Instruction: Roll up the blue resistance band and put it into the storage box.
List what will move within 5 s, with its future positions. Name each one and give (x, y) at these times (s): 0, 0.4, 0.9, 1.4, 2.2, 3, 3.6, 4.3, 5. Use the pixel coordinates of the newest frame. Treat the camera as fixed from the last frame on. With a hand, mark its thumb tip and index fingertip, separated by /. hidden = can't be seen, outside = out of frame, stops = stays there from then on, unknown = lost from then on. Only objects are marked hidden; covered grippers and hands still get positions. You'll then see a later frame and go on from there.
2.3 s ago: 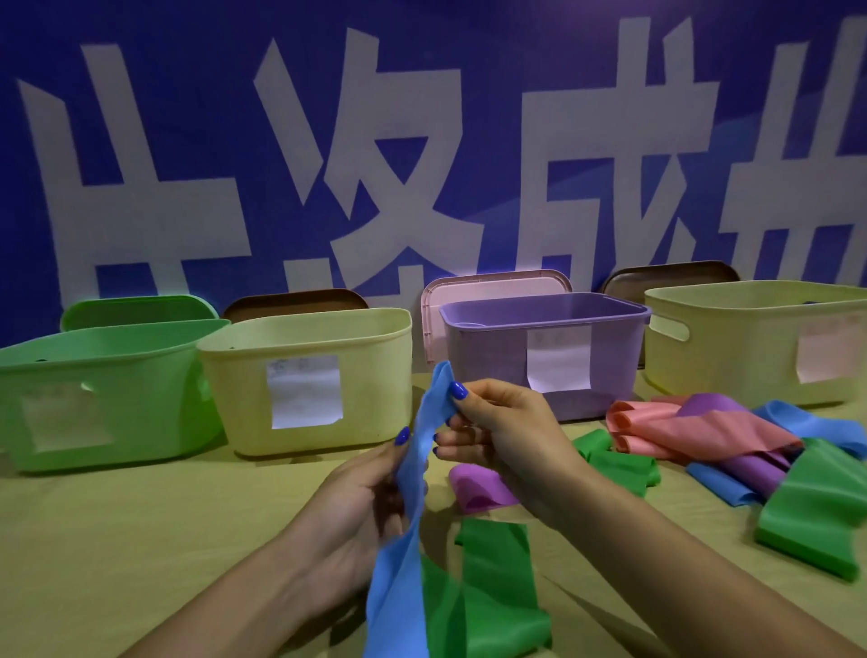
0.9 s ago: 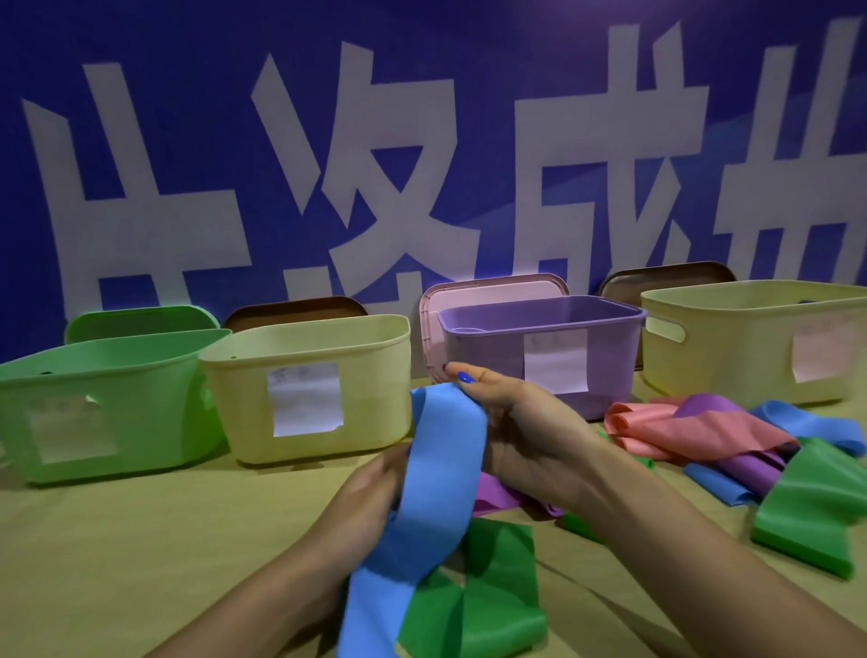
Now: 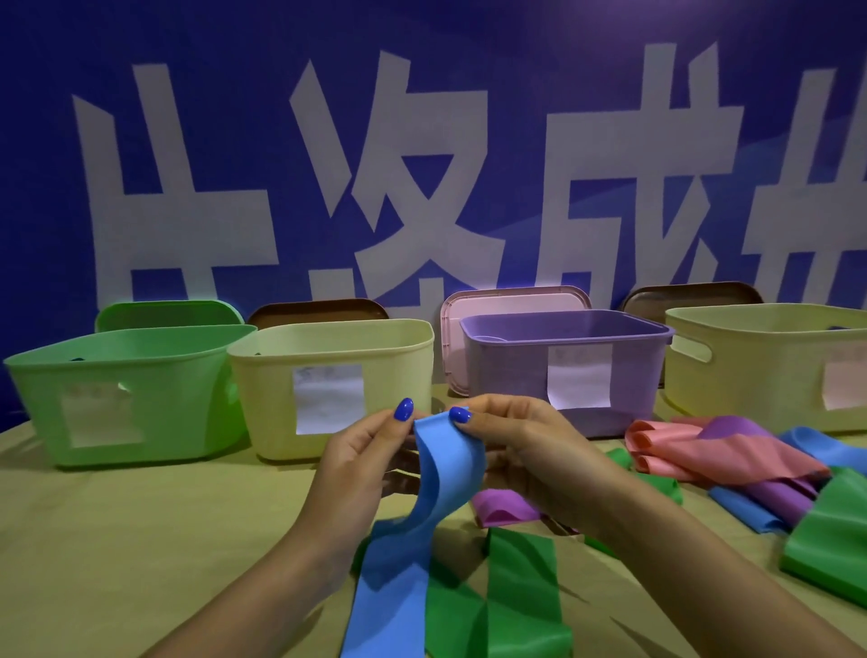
blue resistance band: (417, 529) (419, 526) (420, 535) (416, 533) (405, 543) (412, 538) (412, 538) (411, 531) (411, 528)
left hand: (412, 412)/(448, 430) (412, 408)/(436, 430) (414, 408)/(443, 433) (417, 414)/(438, 429) (410, 418)/(444, 439) (428, 416)/(468, 442) (423, 414)/(439, 444) (404, 402)/(425, 442) (425, 421)/(429, 447)
right hand: (448, 415)/(433, 426) (446, 413)/(440, 426) (446, 420)/(442, 438) (447, 417)/(439, 437) (437, 413)/(453, 447) (451, 419)/(467, 444) (450, 418)/(447, 442) (450, 403)/(455, 435) (452, 403)/(461, 428)

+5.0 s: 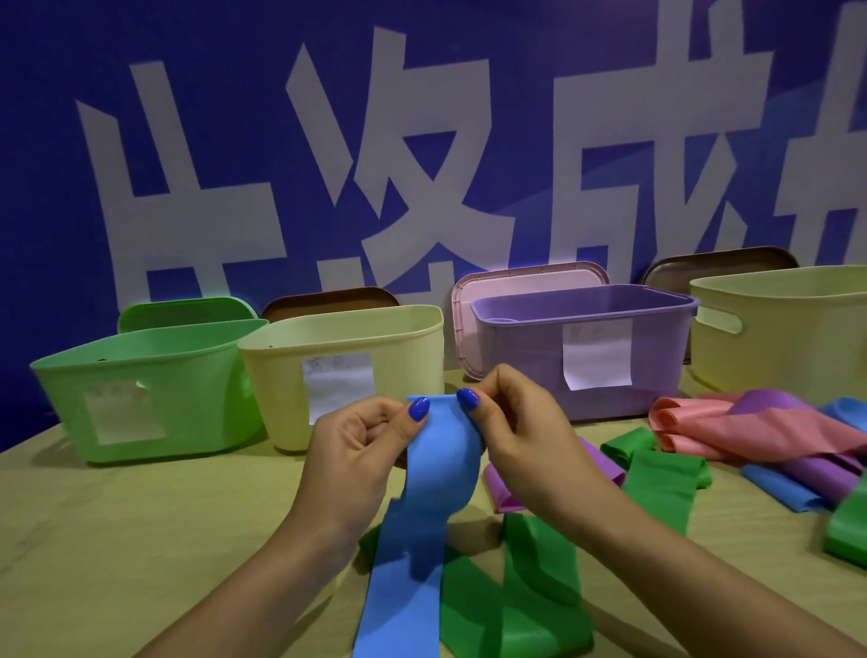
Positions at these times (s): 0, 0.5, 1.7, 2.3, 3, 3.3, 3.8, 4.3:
blue resistance band: (420, 516) (420, 507) (424, 519) (419, 528) (422, 523) (421, 520) (431, 527) (437, 532)
left hand: (429, 405)/(436, 432) (416, 407)/(423, 427) (446, 406)/(452, 433) (439, 429)/(449, 454) (441, 455)/(449, 468) (450, 467)/(454, 474) (463, 472)/(465, 475) (460, 448)/(459, 487)
right hand: (459, 386)/(469, 412) (493, 353)/(438, 391) (443, 428)/(434, 440) (449, 427)/(440, 449) (453, 452)/(445, 458) (457, 456)/(449, 464) (468, 458)/(448, 458) (467, 449)/(462, 466)

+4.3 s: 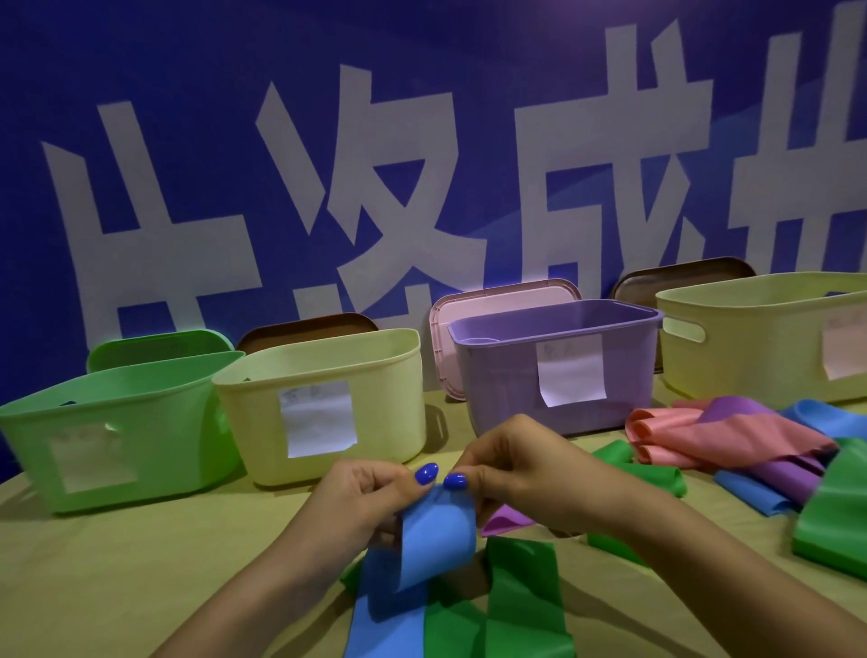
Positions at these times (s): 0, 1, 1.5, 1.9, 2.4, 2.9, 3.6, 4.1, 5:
blue resistance band: (417, 563) (408, 563) (415, 559) (413, 564) (413, 564) (403, 559) (400, 546) (401, 547) (402, 561)
left hand: (437, 475)/(437, 516) (450, 500)/(455, 484) (431, 492)/(453, 475) (425, 486)/(443, 465) (421, 498)/(436, 472) (432, 480)/(431, 466) (429, 462)/(421, 441) (428, 477)/(422, 456) (430, 467)/(426, 429)
right hand: (445, 475)/(441, 493) (455, 491)/(458, 495) (452, 485)/(460, 478) (444, 472)/(441, 470) (442, 476)/(433, 470) (440, 481)/(434, 478) (445, 473)/(437, 458) (432, 459)/(423, 456) (434, 497)/(439, 477)

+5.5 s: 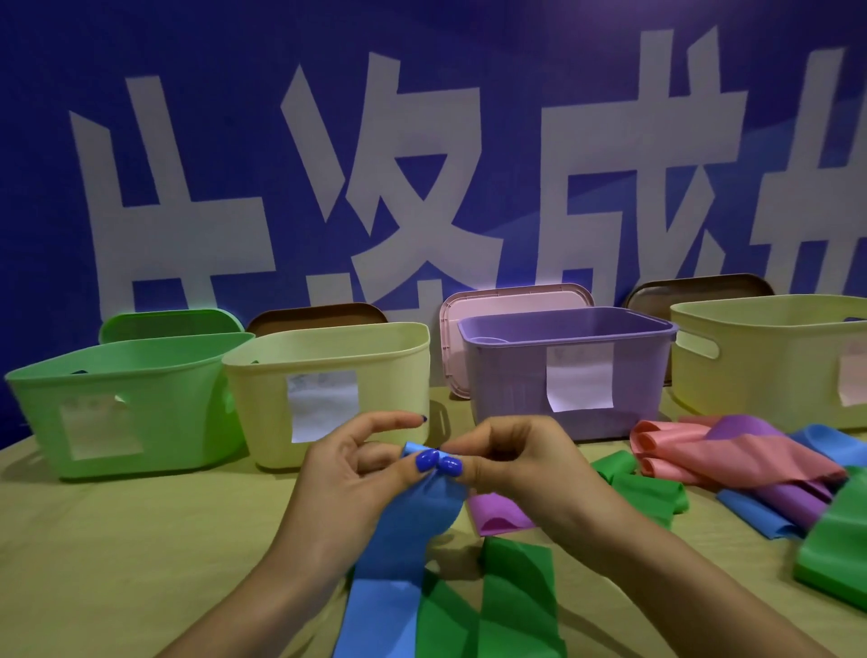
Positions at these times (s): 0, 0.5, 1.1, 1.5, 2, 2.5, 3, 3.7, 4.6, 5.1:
left hand: (438, 456)/(430, 418) (443, 458)/(428, 414) (433, 472)/(435, 445) (446, 479)/(447, 454) (421, 449)/(428, 422) (429, 468)/(439, 442) (423, 447)/(434, 433) (440, 462)/(427, 392) (440, 460)/(443, 440) (441, 466)/(452, 478)
right hand: (439, 467)/(436, 462) (439, 470)/(433, 467) (446, 470)/(441, 454) (446, 486)/(452, 468) (440, 470)/(442, 452) (446, 475)/(448, 451) (449, 456)/(447, 453) (444, 444)/(433, 463) (443, 455)/(421, 448) (439, 463)/(437, 471)

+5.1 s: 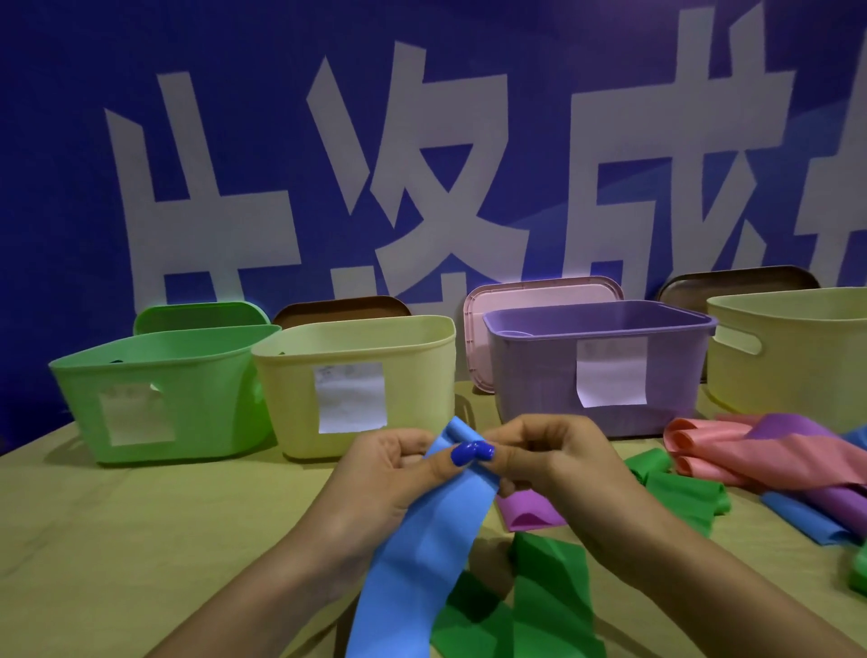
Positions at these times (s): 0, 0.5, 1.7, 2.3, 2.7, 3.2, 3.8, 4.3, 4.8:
blue resistance band: (427, 539) (442, 535) (417, 552) (405, 570) (404, 569) (405, 559) (413, 557) (418, 547) (411, 547)
left hand: (474, 459)/(483, 471) (491, 478)/(492, 464) (499, 529)/(493, 509) (506, 567)/(494, 517) (494, 566)/(495, 530) (506, 512)/(501, 502) (496, 471)/(489, 486) (507, 496)/(468, 509) (498, 520)/(455, 499)
right hand: (470, 456)/(469, 464) (493, 451)/(487, 452) (490, 475)/(474, 462) (497, 520)/(485, 494) (488, 508)/(457, 501) (485, 524)/(477, 486) (476, 457)/(452, 460) (479, 453)/(467, 457) (485, 452)/(465, 474)

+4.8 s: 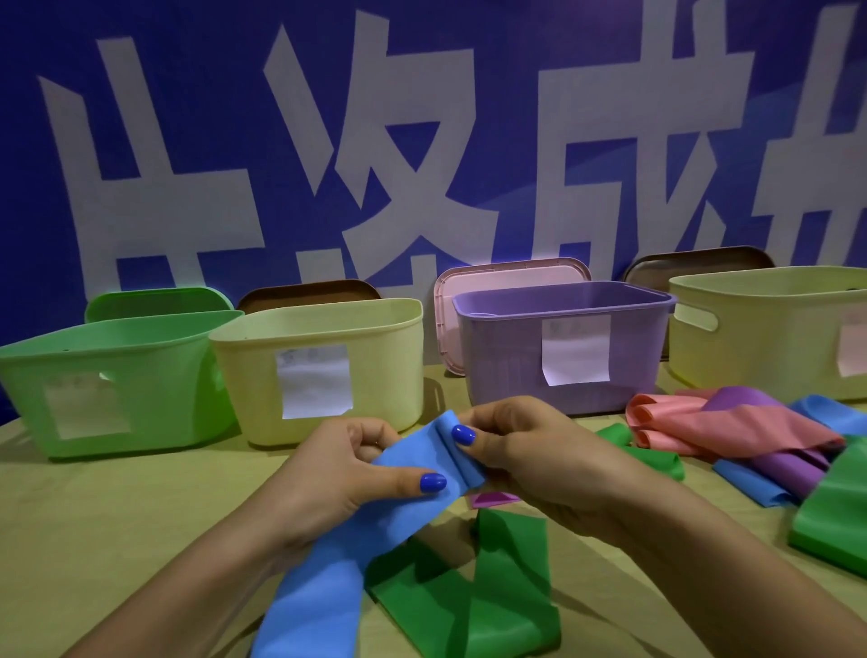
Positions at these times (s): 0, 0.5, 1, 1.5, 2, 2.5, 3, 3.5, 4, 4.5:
blue resistance band: (368, 526) (372, 529) (365, 527) (373, 527) (373, 529) (371, 538) (370, 540) (391, 532) (384, 543) (395, 485)
left hand: (454, 495)/(414, 477) (449, 499)/(416, 466) (444, 480)/(433, 463) (437, 449)/(432, 461) (441, 514)/(432, 479) (438, 498)/(440, 476) (442, 510)/(448, 476) (427, 466)/(458, 447) (453, 474)/(475, 449) (436, 432)/(425, 357)
right hand: (446, 430)/(426, 453) (432, 439)/(423, 437) (434, 472)/(429, 434) (431, 440)/(400, 437) (444, 446)/(420, 445) (439, 447)/(429, 444) (424, 464)/(425, 436) (418, 473)/(446, 429) (408, 506)/(434, 436) (424, 452)/(391, 391)

